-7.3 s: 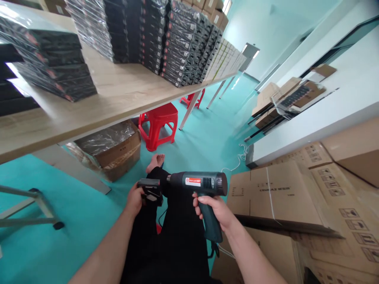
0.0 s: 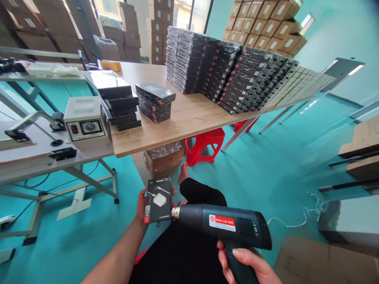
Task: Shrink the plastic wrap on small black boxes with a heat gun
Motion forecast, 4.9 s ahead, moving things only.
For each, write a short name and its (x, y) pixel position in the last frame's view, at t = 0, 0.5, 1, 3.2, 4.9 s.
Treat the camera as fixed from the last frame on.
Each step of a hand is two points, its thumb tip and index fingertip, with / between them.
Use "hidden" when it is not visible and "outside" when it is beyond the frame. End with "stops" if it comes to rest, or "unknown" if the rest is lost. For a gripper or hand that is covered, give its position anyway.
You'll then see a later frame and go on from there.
dark teal heat gun: (228, 227) (224, 222) (221, 216) hidden hidden
small black plastic-wrapped box: (158, 200) (181, 195) hidden (195, 203) (191, 202)
left hand: (150, 187)/(167, 186) (183, 182)/(175, 175) unknown

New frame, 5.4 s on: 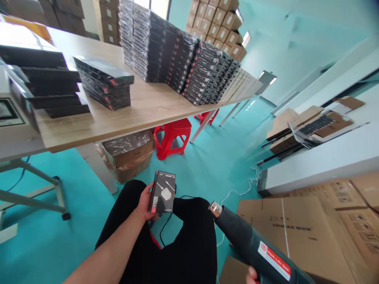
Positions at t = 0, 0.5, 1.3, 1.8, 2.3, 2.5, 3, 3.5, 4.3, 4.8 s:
dark teal heat gun: hidden (242, 228) (208, 202) (204, 207) (210, 203) (208, 201) (195, 197) (194, 195) (192, 188) (202, 192)
small black plastic-wrapped box: (163, 192) (166, 198) (165, 200) (160, 196) (159, 198) (159, 199) (159, 201) (159, 199) (158, 198) (158, 195)
left hand: (156, 182)/(168, 183) (159, 186)/(172, 189) (164, 190)/(170, 194) (155, 185)/(163, 186) (155, 186)/(163, 189) (157, 188)/(164, 190) (158, 189)/(165, 193) (157, 187)/(164, 190) (156, 187)/(163, 190) (154, 187)/(160, 189)

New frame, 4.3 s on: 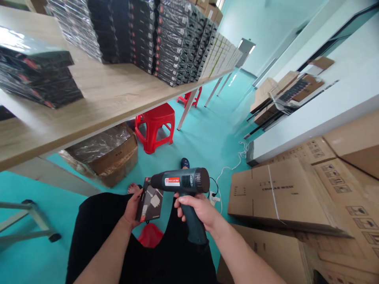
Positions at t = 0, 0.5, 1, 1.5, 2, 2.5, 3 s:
dark teal heat gun: (182, 186) (195, 186) (190, 205) (192, 203) (183, 210) (190, 198) (195, 199)
small black plastic-wrapped box: (150, 201) (150, 198) (149, 198) (134, 191) (140, 193) (141, 192) hidden
left hand: (146, 190)/(154, 191) (144, 190)/(151, 191) (141, 190)/(150, 189) (129, 186)/(139, 184) (131, 187)/(139, 185) (133, 188)/(138, 185) unknown
right hand: (182, 198)/(178, 197) (194, 198)/(189, 198) (191, 221)/(185, 219) (192, 220)/(185, 217) (182, 223)/(177, 220) (184, 212)/(179, 209) (194, 209)/(188, 208)

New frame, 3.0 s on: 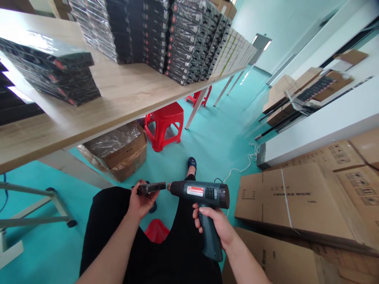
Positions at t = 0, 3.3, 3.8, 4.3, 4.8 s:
dark teal heat gun: (203, 197) (198, 188) (192, 210) (197, 221) (211, 202)
small black plastic-wrapped box: hidden (156, 200) (153, 198) (150, 195) (152, 197)
right hand: (201, 207)/(195, 206) (194, 199)/(189, 198) (192, 228)/(188, 228) (199, 243)/(191, 238) (211, 210)/(204, 209)

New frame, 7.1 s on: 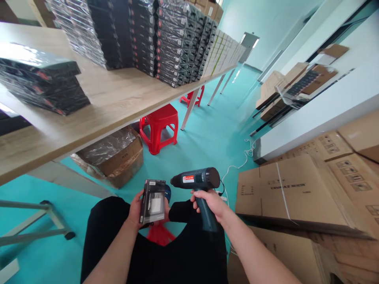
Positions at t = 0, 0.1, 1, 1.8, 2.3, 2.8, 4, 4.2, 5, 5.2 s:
dark teal heat gun: (198, 185) (197, 182) (194, 192) (188, 205) (186, 202) (194, 201) (203, 213) (200, 213) (202, 204) (202, 199)
small black plastic-wrapped box: (153, 202) (152, 201) hidden (143, 198) (145, 195) (147, 196) (146, 197) (145, 197) (155, 208) (156, 209)
right hand: (193, 193)/(190, 194) (194, 191)/(191, 192) (196, 210)/(192, 210) (185, 219)/(180, 216) (184, 217)/(180, 214) (192, 210)/(187, 209) (207, 226)/(199, 225) (202, 226)/(195, 225) (201, 216)/(194, 214) (203, 210)/(196, 209)

